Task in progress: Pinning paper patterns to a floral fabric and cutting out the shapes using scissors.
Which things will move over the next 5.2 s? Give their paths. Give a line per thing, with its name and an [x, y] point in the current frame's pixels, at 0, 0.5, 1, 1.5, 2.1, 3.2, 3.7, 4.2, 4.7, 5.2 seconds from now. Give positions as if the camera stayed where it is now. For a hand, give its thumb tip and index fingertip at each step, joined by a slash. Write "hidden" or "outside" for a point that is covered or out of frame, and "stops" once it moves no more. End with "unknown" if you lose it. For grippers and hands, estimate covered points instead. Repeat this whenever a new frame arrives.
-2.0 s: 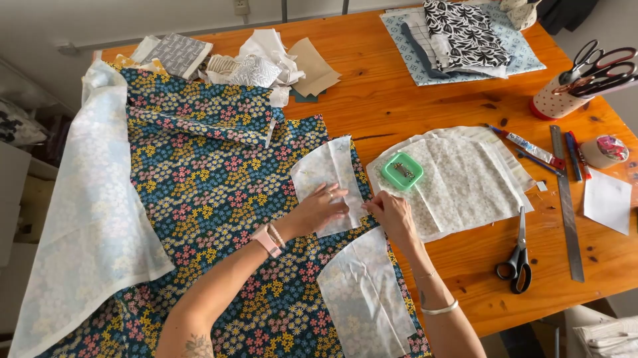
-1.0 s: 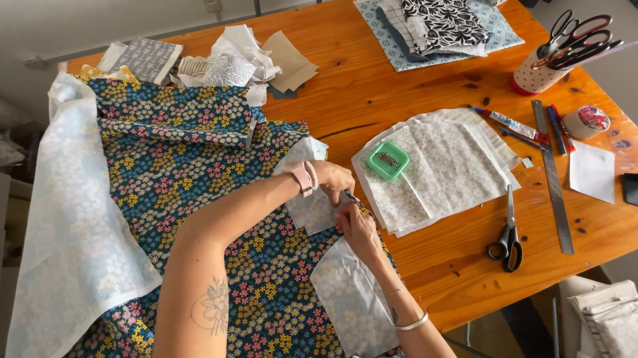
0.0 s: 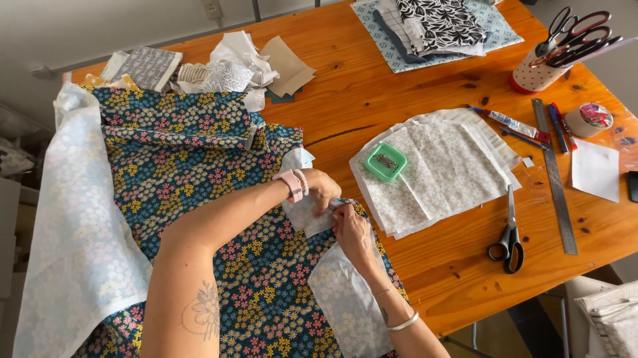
dark floral fabric: [184, 204] [184, 208] [181, 212] [186, 213] [196, 237] [194, 233] [194, 224] [193, 222] [193, 223] [193, 247]
smaller white pattern piece: [305, 204] [304, 205] [303, 206] [309, 205] [312, 189] [311, 189] [304, 187] [303, 186] [303, 185] [315, 194]
left hand: [317, 215]/[322, 205] [314, 216]/[326, 204] [316, 219]/[326, 203] [324, 206]/[341, 196] [337, 195]/[329, 164] [302, 153]/[288, 126] [302, 152]/[293, 142] [302, 147]/[296, 132] [288, 131]/[289, 110] [331, 185]/[323, 154]
right hand: [335, 217]/[338, 216] [329, 217]/[336, 219] [330, 217]/[336, 217] [335, 219]/[337, 216] [361, 207]/[359, 203] [353, 209]/[355, 206] [300, 162]/[301, 160] [302, 164]/[303, 160] [304, 162]/[308, 158] [368, 189]/[390, 149]

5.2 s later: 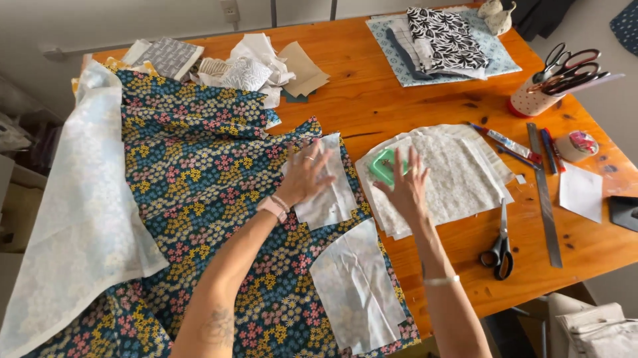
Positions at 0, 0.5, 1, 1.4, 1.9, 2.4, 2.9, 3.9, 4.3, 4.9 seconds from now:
dark floral fabric: [204, 219] [201, 205] [194, 188] [221, 214] [213, 220] stops
smaller white pattern piece: [321, 185] [308, 164] [304, 146] [297, 142] stops
larger white pattern piece: [357, 287] [347, 267] [345, 232] [348, 232] [335, 230] [336, 229] [337, 227] [343, 232] [336, 229] [339, 226]
left hand: [338, 175]/[333, 146] [277, 146]/[260, 129] [271, 131]/[270, 126] [373, 257]/[366, 218] [319, 208]/[308, 206] [316, 206]/[312, 208] [318, 203]/[316, 204] [396, 241]/[373, 212] [349, 203]/[350, 197] [361, 174]/[360, 180]
right hand: [373, 183]/[396, 147] [315, 199]/[317, 174] [362, 176]/[364, 164] [393, 179]/[411, 144] [356, 184]/[347, 172] [349, 173]/[345, 170] [348, 175]/[346, 171] [374, 142]/[375, 140] [402, 145]/[405, 144] [424, 137]/[428, 139]

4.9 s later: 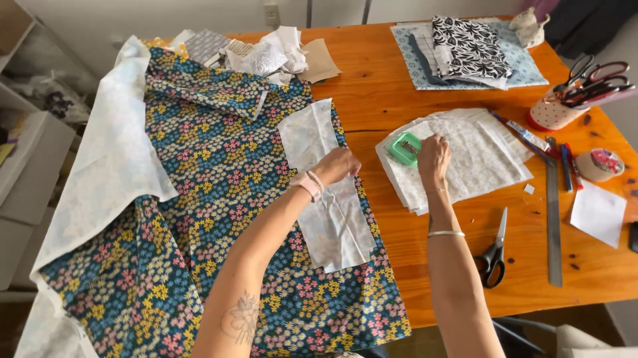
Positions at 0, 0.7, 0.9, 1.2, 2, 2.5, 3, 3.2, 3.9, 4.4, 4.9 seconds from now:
dark floral fabric: [221, 194] [221, 194] [221, 194] [221, 194] [213, 191] [212, 197] [212, 197] [212, 197] [212, 208] [214, 209] [219, 213]
larger white pattern piece: [334, 221] [334, 221] [334, 221] [334, 221] [322, 220] [323, 220] [323, 227] [323, 227] [324, 233] stops
left hand: [355, 172]/[353, 177] [350, 167]/[351, 165] [348, 170]/[350, 166] [340, 176]/[348, 168] [337, 169]/[345, 168] [348, 150]/[358, 149] [345, 213]/[343, 183] [329, 219]/[312, 195] [310, 189]/[307, 191] [310, 194]/[310, 193] [314, 189]/[313, 195]
right hand: [425, 142]/[429, 144] [415, 151]/[418, 152] [419, 145]/[422, 146] [337, 184]/[340, 186] [334, 179]/[339, 185] [333, 181]/[346, 183] [411, 156]/[413, 156] [416, 151]/[415, 154] [324, 202]/[327, 206] [320, 204]/[322, 206] [320, 202]/[319, 203]

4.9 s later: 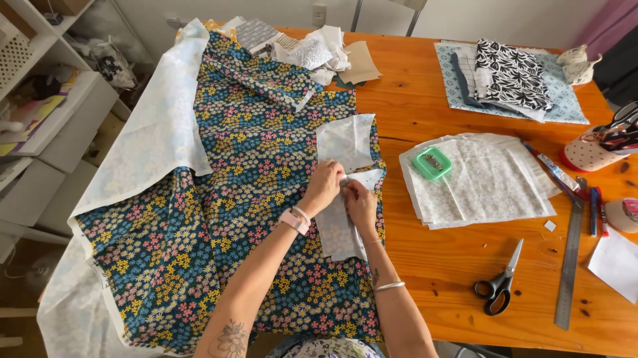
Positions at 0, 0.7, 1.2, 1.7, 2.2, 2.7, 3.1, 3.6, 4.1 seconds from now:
dark floral fabric: [249, 181] [250, 179] [251, 186] [251, 186] [254, 189] stops
larger white pattern piece: [348, 216] [348, 228] [356, 228] [356, 228] [359, 230] stops
left hand: [342, 175]/[340, 180] [339, 175]/[342, 177] [361, 218]/[354, 192] [324, 203]/[316, 198] [323, 205]/[314, 199] [318, 211]/[315, 201] [325, 206]/[321, 210] [325, 210]/[325, 207] [287, 181]/[280, 163]
right hand: [345, 188]/[344, 189] [349, 202]/[350, 203] [450, 161]/[446, 161] [379, 180]/[379, 176] [340, 209]/[343, 211] [335, 213]/[338, 214] [334, 218]/[334, 214] [332, 214]/[332, 211] [352, 212]/[350, 205]

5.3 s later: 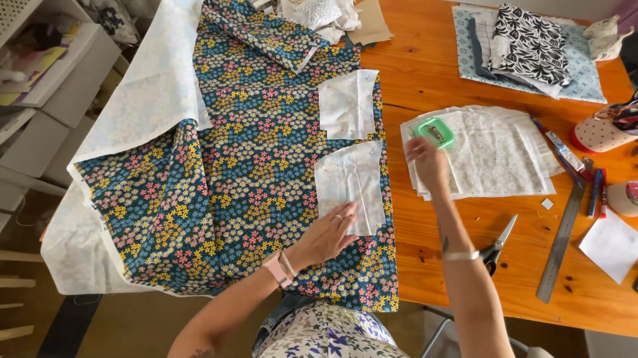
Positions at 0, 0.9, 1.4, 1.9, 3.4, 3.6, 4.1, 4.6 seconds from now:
dark floral fabric: [251, 144] [251, 144] [248, 143] [246, 143] [250, 131] [250, 130] stops
left hand: [360, 238]/[355, 216] [350, 252]/[347, 232] [343, 242]/[350, 234] [354, 261]/[354, 233] [372, 185]/[386, 179] [372, 186]/[384, 180] [371, 180]/[380, 181] [373, 181]/[382, 183]
right hand: [415, 150]/[405, 147] [360, 223]/[362, 223] [356, 225]/[354, 223] [373, 216]/[376, 213] [373, 198]/[377, 201] [375, 195]/[376, 198] [375, 195]/[373, 196] [374, 192]/[372, 192]

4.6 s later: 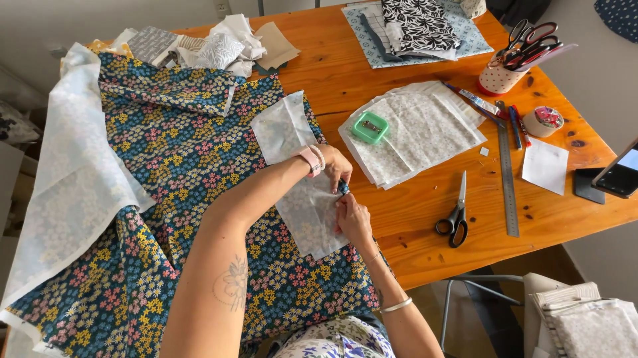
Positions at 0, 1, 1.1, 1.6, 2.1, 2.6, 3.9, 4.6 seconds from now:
dark floral fabric: [197, 191] [196, 210] [196, 210] [196, 210] [192, 208] [190, 209] [187, 212] [227, 220]
black-handled fabric scissors: [457, 215] [457, 215] [457, 215] [457, 215] [457, 215] [457, 215] [454, 218] [450, 234]
left hand: [334, 194]/[343, 192] [314, 256]/[290, 215] [317, 261]/[289, 215] [298, 241]/[288, 226] [294, 240]/[288, 230] [288, 241]/[284, 225] [349, 279]/[331, 227] [377, 262]/[365, 248]
right hand: [339, 206]/[337, 206] [383, 129]/[387, 128] [362, 156]/[358, 144] [308, 227]/[312, 225] [297, 237]/[303, 238] [297, 239]/[300, 239] [426, 226]/[448, 208] [464, 243]/[442, 241]

